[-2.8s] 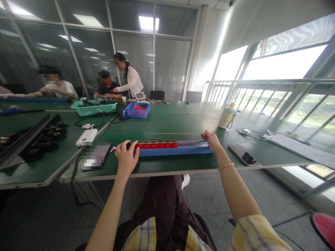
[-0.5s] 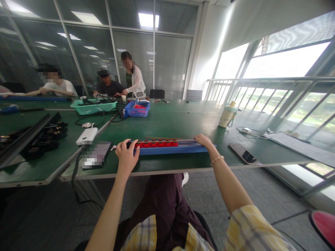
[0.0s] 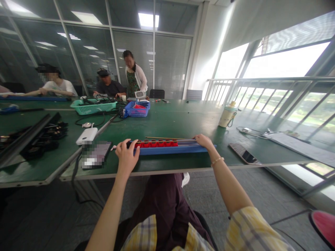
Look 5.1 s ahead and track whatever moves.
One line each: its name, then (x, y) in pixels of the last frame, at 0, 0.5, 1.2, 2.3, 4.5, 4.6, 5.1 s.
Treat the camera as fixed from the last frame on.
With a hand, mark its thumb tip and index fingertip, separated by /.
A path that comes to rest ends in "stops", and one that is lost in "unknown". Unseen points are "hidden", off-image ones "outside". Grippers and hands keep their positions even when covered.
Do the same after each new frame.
right hand: (196, 138)/(192, 139) (194, 136)/(191, 139) (194, 140)/(194, 142) (203, 130)/(202, 137) unknown

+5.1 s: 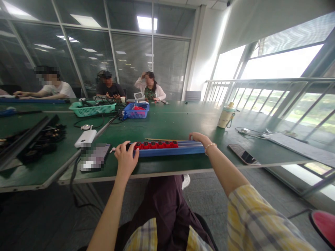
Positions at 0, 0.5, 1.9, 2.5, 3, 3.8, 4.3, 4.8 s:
bunch of thin brass strips: (173, 140) (174, 139) (175, 135) (170, 132) (164, 140) stops

